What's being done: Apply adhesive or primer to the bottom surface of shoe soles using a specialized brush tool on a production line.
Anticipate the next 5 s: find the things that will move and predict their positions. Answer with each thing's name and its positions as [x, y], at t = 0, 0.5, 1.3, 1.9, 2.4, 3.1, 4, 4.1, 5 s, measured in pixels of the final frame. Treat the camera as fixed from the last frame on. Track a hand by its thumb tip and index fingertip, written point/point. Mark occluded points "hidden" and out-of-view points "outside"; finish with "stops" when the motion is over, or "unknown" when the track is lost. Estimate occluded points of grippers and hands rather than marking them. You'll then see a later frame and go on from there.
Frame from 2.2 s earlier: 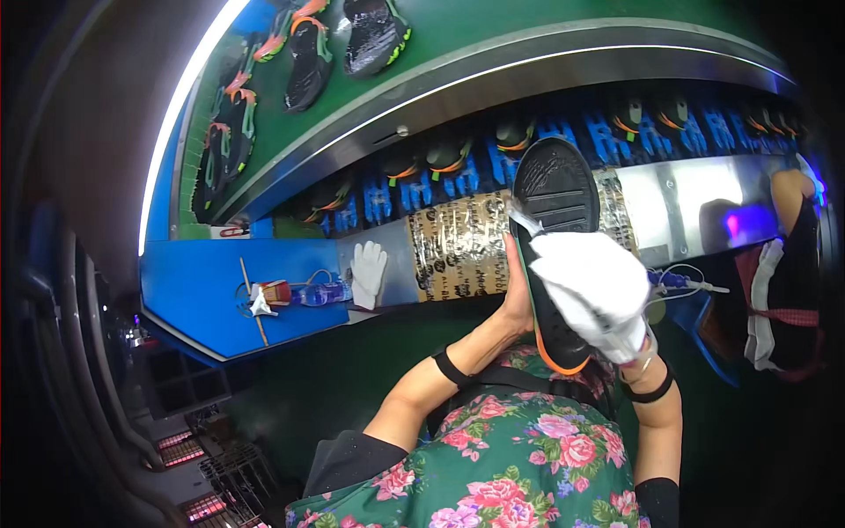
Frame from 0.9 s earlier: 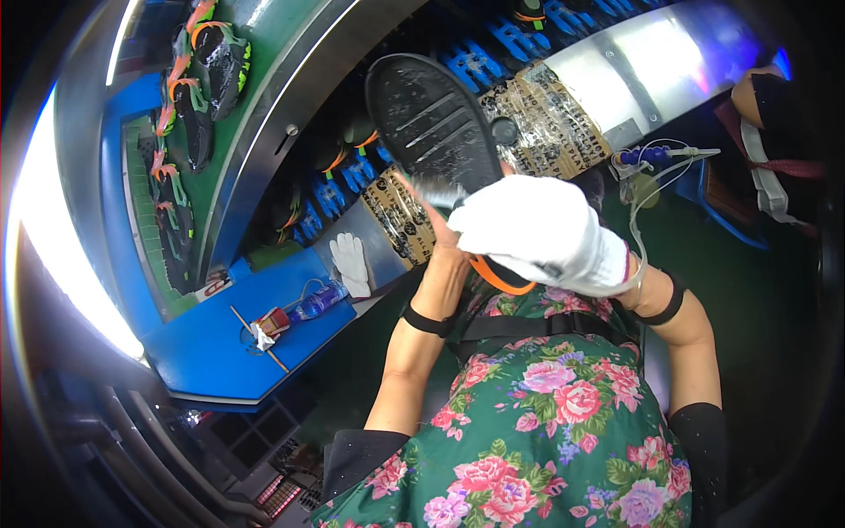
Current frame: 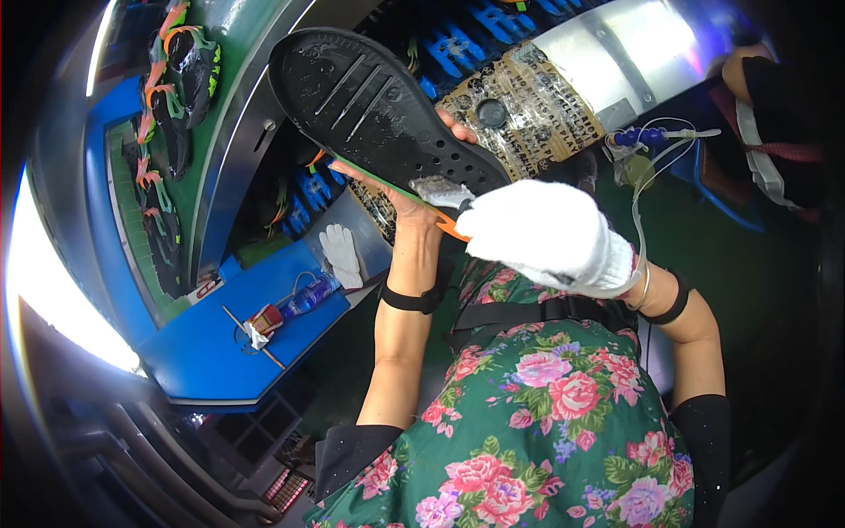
black shoe sole with orange and green trim: [389, 129] [374, 122] [374, 103] [396, 94] [454, 101] [518, 112] [482, 124] [488, 116] [515, 119]
glue brush with feed tube: [467, 202] [483, 212] [493, 213] [522, 187] [525, 191] [515, 209] [531, 128] [536, 103] [505, 95]
left hand: [320, 182]/[437, 111] [312, 190]/[416, 107] [302, 176]/[422, 84] [318, 157]/[432, 63] [336, 123]/[481, 59] [431, 76]/[527, 97] [405, 155]/[481, 113] [423, 153]/[499, 109] [461, 140]/[541, 117]
right hand: [499, 244]/[481, 237] [515, 242]/[505, 233] [522, 252]/[504, 242] [548, 219]/[546, 210] [553, 238]/[543, 227] [552, 246]/[536, 242] [558, 184]/[540, 159] [570, 172]/[548, 143] [558, 151]/[525, 115]

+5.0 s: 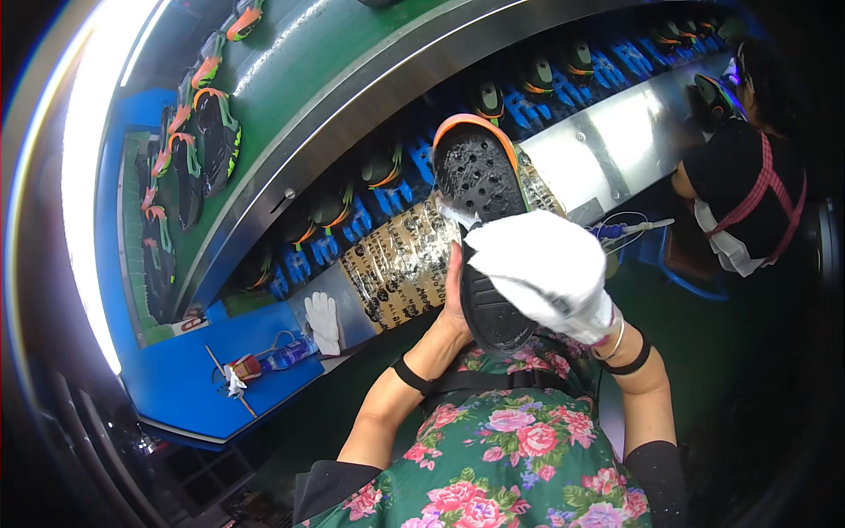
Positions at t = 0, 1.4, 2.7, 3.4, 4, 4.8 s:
black shoe sole with orange and green trim: [485, 227] [425, 182] [506, 200] [464, 218] [273, 71] [273, 71]
glue brush with feed tube: [474, 224] [473, 272] [484, 310] [496, 251] [515, 250] [576, 222]
left hand: [438, 241]/[506, 227] [388, 199]/[470, 159] [446, 185]/[489, 181] [414, 243]/[479, 224] [256, 100]/[314, 77] [343, 46]/[325, 40]
right hand: [509, 268]/[486, 243] [501, 303]/[487, 291] [514, 333]/[496, 330] [530, 257]/[522, 249] [527, 252]/[521, 239] [589, 230]/[587, 216]

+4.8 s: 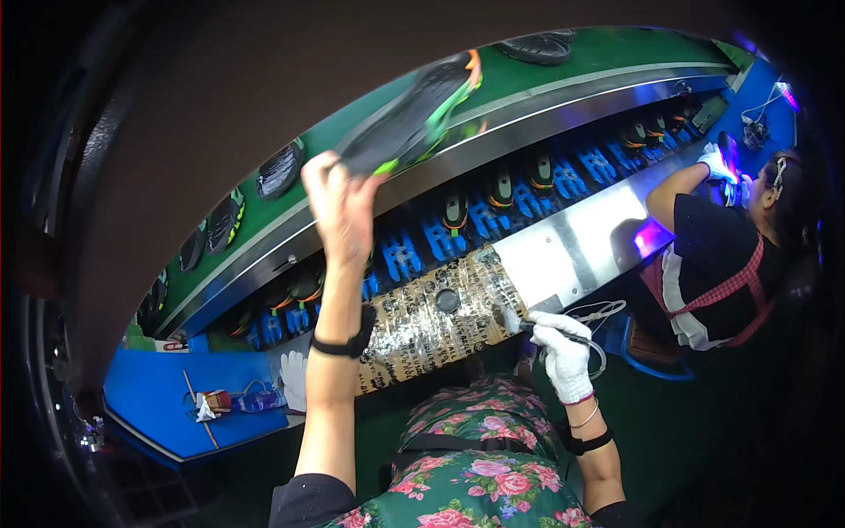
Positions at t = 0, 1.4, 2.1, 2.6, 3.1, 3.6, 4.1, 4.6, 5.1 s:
black shoe sole with orange and green trim: [407, 119] [460, 344] [447, 336] [435, 326] [430, 323] [421, 297] [414, 288] [423, 275] [424, 276]
glue brush with feed tube: [528, 325] [460, 285] [455, 304] [436, 345] [454, 341] [445, 366] [465, 357] [475, 344] [470, 353]
left hand: [340, 166]/[328, 155] [401, 331]/[466, 313] [398, 327]/[442, 301] [386, 325]/[444, 308] [373, 310]/[453, 303] [355, 303]/[450, 286] [337, 303]/[437, 264] [345, 297]/[448, 259] [348, 291]/[449, 262]
right hand: [540, 332]/[538, 320] [467, 338]/[452, 319] [473, 355]/[460, 337] [453, 380]/[441, 362] [464, 380]/[451, 365] [465, 398]/[454, 388] [481, 387]/[476, 379] [487, 384]/[480, 373] [488, 381]/[484, 376]

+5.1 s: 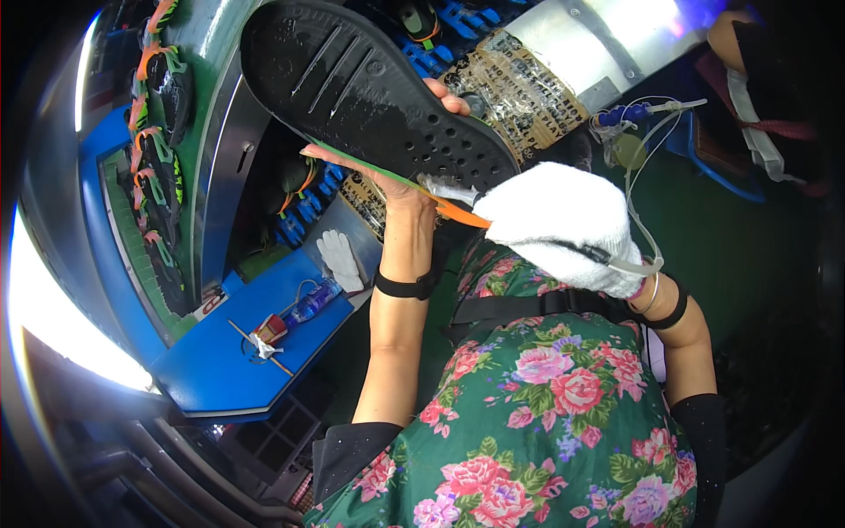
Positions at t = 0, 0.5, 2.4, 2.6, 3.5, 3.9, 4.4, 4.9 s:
black shoe sole with orange and green trim: [374, 106] [372, 103] [484, 105] [499, 101] [489, 122] [496, 117] [526, 133] [500, 112]
glue brush with feed tube: [475, 198] [494, 206] [512, 208] [508, 238] [536, 151] [547, 87] [502, 124] [519, 86]
left hand: [295, 171]/[401, 72] [293, 172]/[403, 71] [355, 88]/[504, 60] [384, 75]/[513, 73] [414, 141]/[483, 112] [430, 147]/[528, 99] [467, 157]/[554, 133] [446, 140]/[531, 113]
right hand: [514, 235]/[504, 232] [529, 236]/[524, 228] [550, 271]/[525, 262] [550, 277]/[528, 274] [561, 204]/[543, 184] [591, 177]/[560, 149] [562, 200]/[525, 169] [553, 182]/[518, 142]

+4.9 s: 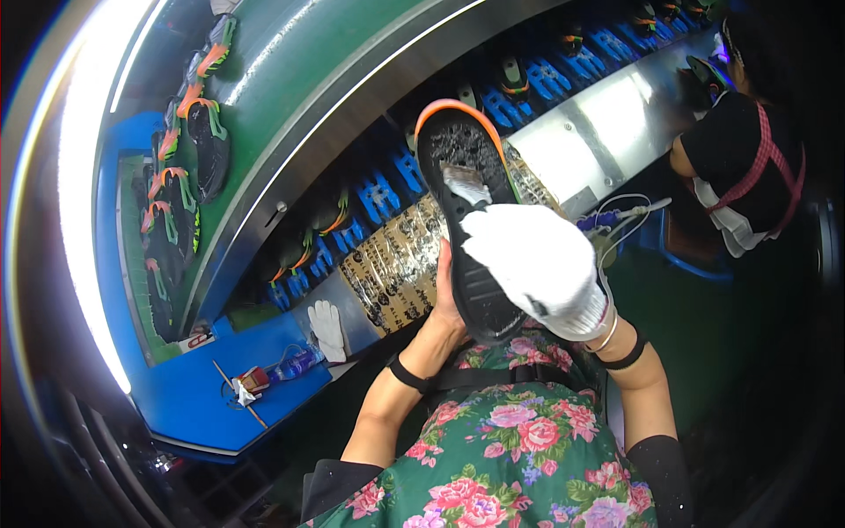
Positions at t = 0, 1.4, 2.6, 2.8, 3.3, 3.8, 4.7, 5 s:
black shoe sole with orange and green trim: [469, 218] [432, 178] [522, 190] [518, 186] [502, 195] [311, 25] [321, 37] [321, 37]
black shoe sole with orange and green trim: hidden hidden hidden hidden hidden outside [388, 54] [407, 225]
glue brush with feed tube: [482, 201] [472, 284] [503, 295] [506, 297] [530, 225] [563, 198] [605, 208] [583, 206]
left hand: [424, 237]/[492, 219] [389, 194]/[477, 150] [452, 173]/[502, 174] [461, 168]/[517, 173] [440, 204]/[507, 194] [271, 74]/[343, 22] [281, 104]/[279, 89] [304, 168]/[326, 154]
right hand: [501, 269]/[477, 240] [497, 316]/[486, 300] [530, 327]/[516, 316] [532, 309]/[529, 302] [554, 248]/[542, 240] [585, 208]/[576, 198] [607, 213]/[606, 201] [598, 223]/[601, 213]

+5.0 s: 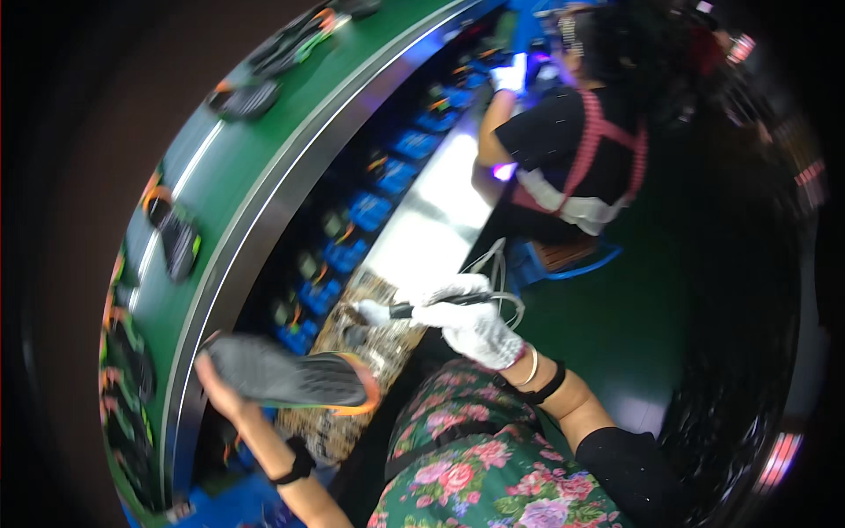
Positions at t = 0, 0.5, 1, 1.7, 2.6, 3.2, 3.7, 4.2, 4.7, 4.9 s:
black shoe sole with orange and green trim: [291, 376] [366, 390] [342, 360] [341, 352] [333, 341] [318, 333] [303, 327] [302, 320] [301, 315] [301, 312]
glue brush with feed tube: [399, 312] [340, 344] [306, 308] [309, 348] [331, 352] [348, 348] [353, 372] [366, 364] [376, 365] [378, 368]
left hand: [201, 352]/[214, 335] [313, 379]/[380, 352] [299, 369]/[338, 328] [305, 365]/[337, 327] [303, 360]/[345, 332] [275, 355]/[342, 312] [258, 359]/[319, 302] [252, 362]/[313, 298] [248, 358]/[313, 283] [247, 354]/[318, 286]
right hand: [420, 317]/[415, 309] [360, 344]/[347, 332] [337, 343]/[311, 332] [348, 370]/[320, 358] [358, 380]/[337, 373] [376, 380]/[357, 373] [385, 389]/[366, 382] [396, 385]/[381, 379] [403, 379]/[394, 374] [405, 380]/[392, 373]

